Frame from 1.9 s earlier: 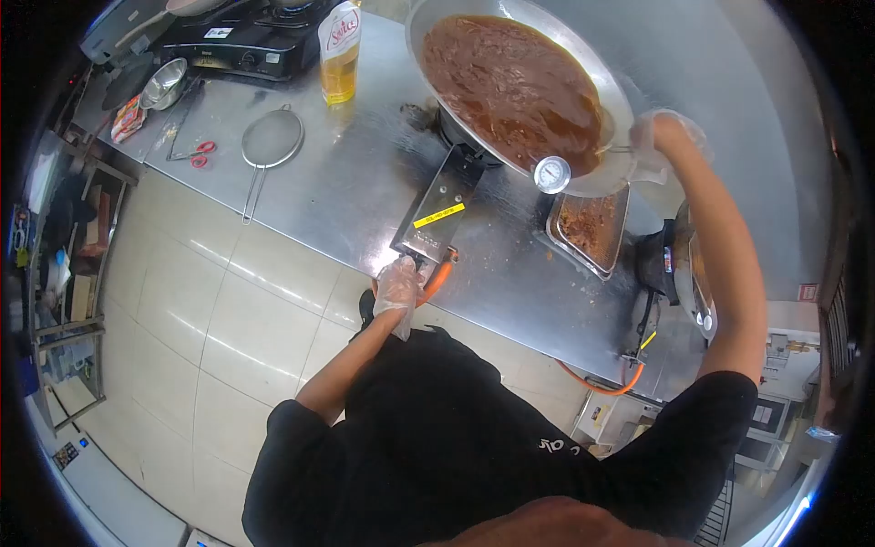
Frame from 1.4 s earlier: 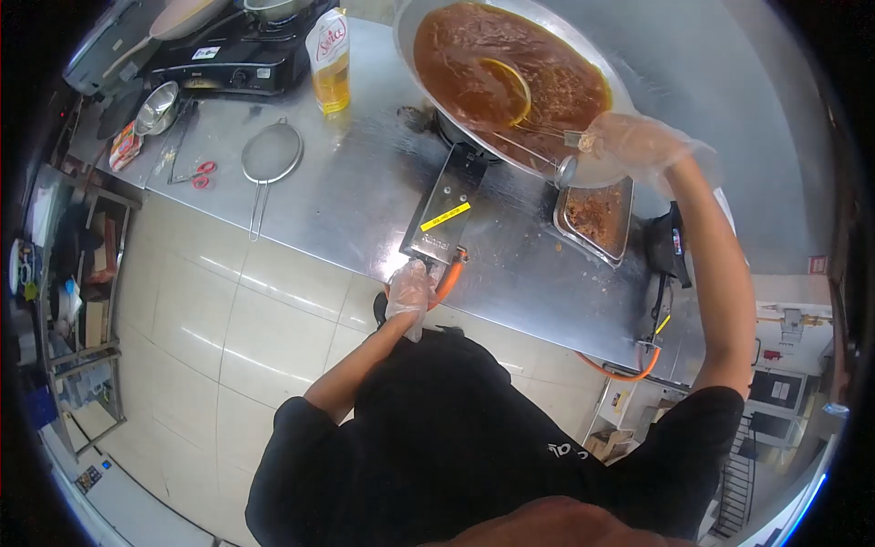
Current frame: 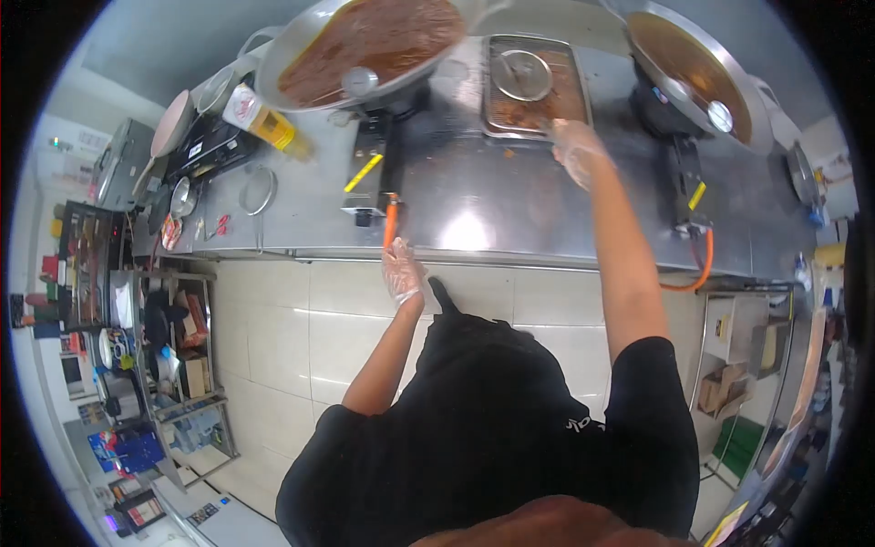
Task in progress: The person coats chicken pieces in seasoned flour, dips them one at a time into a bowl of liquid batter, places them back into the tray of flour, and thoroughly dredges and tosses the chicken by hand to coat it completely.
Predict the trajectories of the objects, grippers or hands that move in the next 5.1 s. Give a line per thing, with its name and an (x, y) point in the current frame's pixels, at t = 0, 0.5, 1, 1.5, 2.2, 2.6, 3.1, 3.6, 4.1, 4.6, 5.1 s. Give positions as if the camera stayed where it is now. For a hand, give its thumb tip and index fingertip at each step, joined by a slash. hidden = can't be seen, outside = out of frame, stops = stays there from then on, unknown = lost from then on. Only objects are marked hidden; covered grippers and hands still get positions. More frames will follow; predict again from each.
floured chicken piece: hidden hidden hidden (821, 396) (811, 387) (818, 411) (779, 447) (777, 447) (779, 444) (805, 425) (807, 348)
floured chicken piece: hidden hidden hidden hidden hidden hidden (792, 386) (802, 377) (808, 361) (812, 331) (815, 336)
left hand: (397, 238)/(404, 250) (668, 248)/(661, 253) (778, 305)/(773, 308) (810, 345)/(804, 346) (811, 369)/(810, 369) (789, 395)/(788, 392) (800, 388)/(800, 391) (810, 381)/(811, 381) (816, 361)/(818, 360) (820, 330)/(823, 327) (823, 334)/(825, 332)
right hand: (550, 132)/(559, 138) (726, 244)/(714, 242) (726, 433)/(718, 434) (767, 461)/(761, 461) (802, 398)/(802, 396) (810, 419)/(808, 419) (778, 446)/(774, 450) (777, 452)/(774, 453) (782, 441)/(781, 443) (811, 422)/(809, 422) (824, 361)/(822, 360)

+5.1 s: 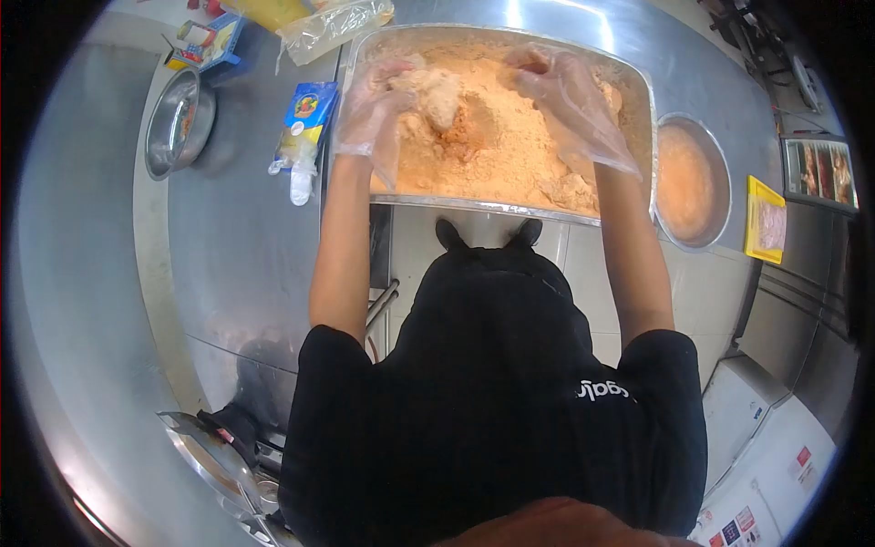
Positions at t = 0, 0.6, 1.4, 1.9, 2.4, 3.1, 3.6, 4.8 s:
floured chicken piece: (431, 93) (643, 130) (692, 182) (686, 133) (451, 125) stops
floured chicken piece: hidden hidden (577, 95) (555, 65) (465, 60) (693, 150) (669, 179) (528, 137)
floured chicken piece: hidden hidden hidden (613, 96) (604, 95) (595, 95) (593, 96) (446, 44)
left hand: (411, 98)/(410, 70) (639, 122)/(642, 92) (581, 112)/(573, 86) (550, 57)/(547, 27) (444, 51)/(435, 21) (587, 109)/(577, 88) (602, 118)/(593, 91) (427, 48)/(427, 34)
right hand: (511, 80)/(511, 66) (686, 151)/(676, 136) (713, 185)/(708, 181) (698, 137)/(692, 131) (515, 101)/(505, 93) (722, 157)/(712, 150) (678, 186)/(675, 180) (560, 128)/(548, 119)

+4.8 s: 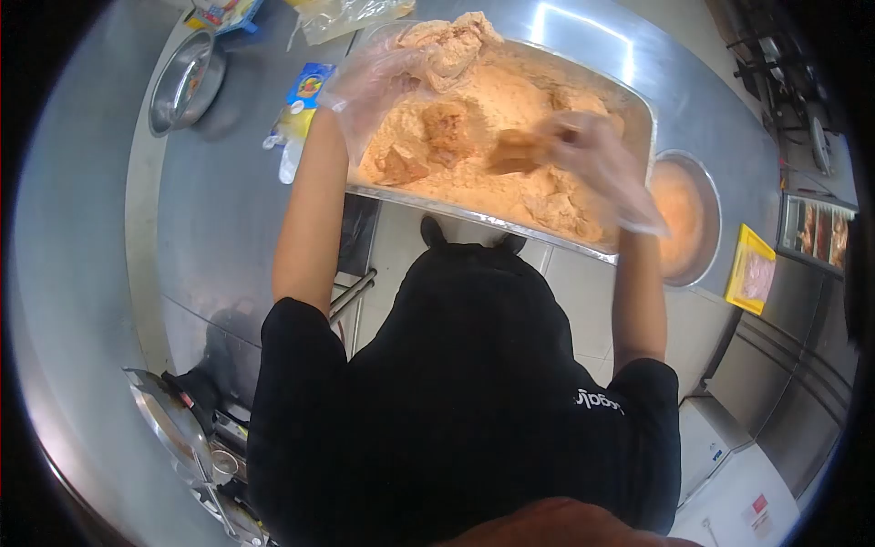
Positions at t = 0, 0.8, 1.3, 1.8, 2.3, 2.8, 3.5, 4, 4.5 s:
floured chicken piece: (520, 150) (435, 166) stops
floured chicken piece: (451, 48) (659, 162) (659, 218) (695, 227) (522, 122) (406, 144) stops
floured chicken wing: hidden hidden hidden hidden hidden hidden (641, 160) (680, 220) (677, 214)
left hand: (427, 49)/(433, 35) (525, 93)/(530, 73) (520, 97)/(519, 85) (424, 77)/(424, 64) (361, 127)/(355, 120) (357, 125)/(351, 121) (364, 126)/(355, 120) stops
right hand: (549, 147)/(539, 137) (679, 163)/(679, 152) (665, 219)/(663, 209) (712, 234)/(710, 223) (530, 120)/(521, 111) (566, 105)/(565, 104) (649, 163)/(645, 152) (690, 220)/(686, 213) (684, 221)/(684, 215)

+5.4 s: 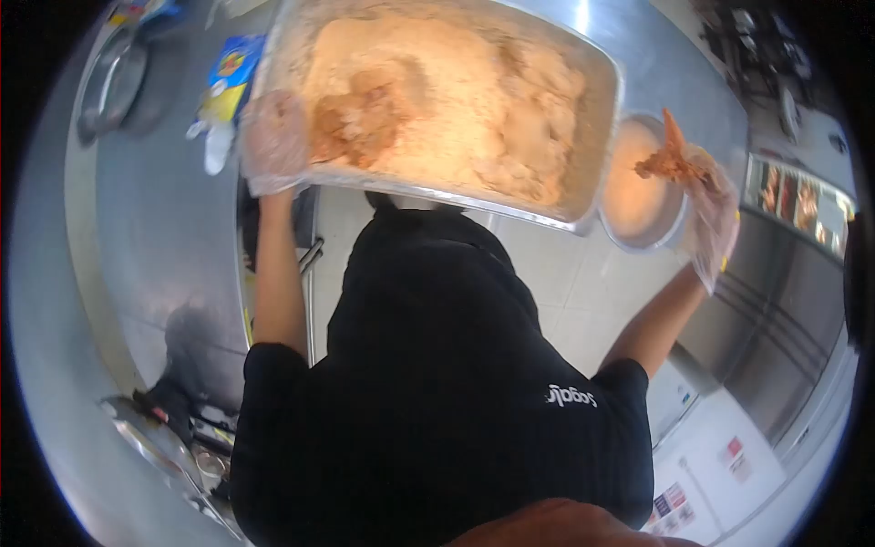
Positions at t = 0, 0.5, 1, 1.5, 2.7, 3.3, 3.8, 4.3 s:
floured chicken wing: (670, 157) (408, 80) stops
large floured chicken piece: hidden hidden (549, 118) (554, 120) (546, 129) (557, 126) (595, 131) (604, 130)
left hand: (294, 101)/(283, 96) (291, 100)/(282, 94) (295, 101)/(285, 96) (292, 103)/(284, 99) (508, 69)/(533, 80) (552, 112)/(538, 103) (586, 124)/(580, 89) (481, 52)/(468, 40)
right hand: (684, 173)/(683, 149) (493, 36)/(487, 24) (560, 81)/(565, 81) (569, 77)/(566, 72) (577, 175)/(579, 164) (583, 148)/(569, 137) (614, 148)/(611, 135) (625, 144)/(622, 125)

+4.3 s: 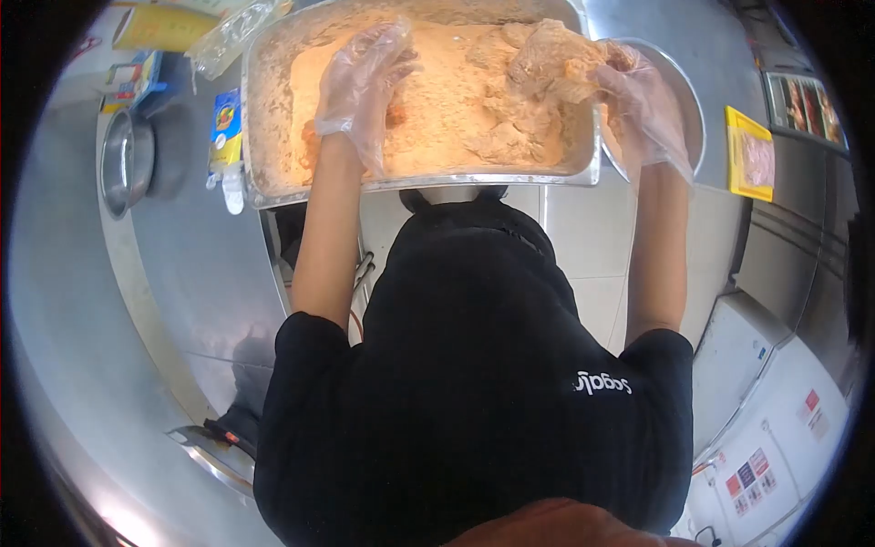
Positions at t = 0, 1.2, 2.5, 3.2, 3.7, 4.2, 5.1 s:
large floured chicken piece: (558, 63) (531, 38) (658, 118) (652, 120) hidden hidden (651, 124)
left hand: (393, 38)/(388, 31) (383, 65)/(384, 63) (354, 88)/(353, 80) (394, 111)/(388, 100) unknown
right hand: (582, 68)/(578, 52) (554, 33)/(552, 28) (659, 115)/(662, 114) (665, 124)/(668, 123) unknown

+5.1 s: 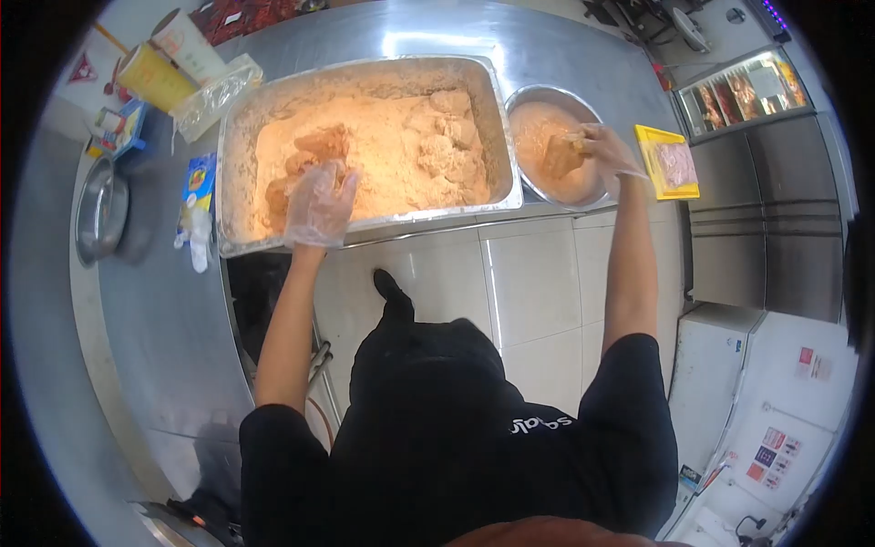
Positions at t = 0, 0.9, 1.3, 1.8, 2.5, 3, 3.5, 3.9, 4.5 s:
large floured chicken piece: (563, 152) (567, 138) (580, 126) (582, 129) (471, 88) (324, 158) stops
floured chicken piece: (436, 155) (436, 155) (436, 155) (436, 155) (436, 155) (436, 155) (433, 157) (457, 146) (551, 150)
left hand: (356, 175)/(342, 173) (357, 174)/(344, 163) (356, 176)/(346, 167) (353, 175)/(342, 168) (240, 182)/(232, 184) (252, 188)/(243, 189) (258, 181)/(247, 183) (254, 186)/(243, 187) (259, 190)/(245, 189)
right hand: (577, 144)/(576, 143) (586, 129)/(586, 126) (598, 116)/(600, 117) (596, 117)/(602, 121) (476, 67)/(481, 71) (356, 83)/(361, 81) (428, 143)/(434, 139) (461, 126)/(454, 113) (552, 137)/(554, 132)

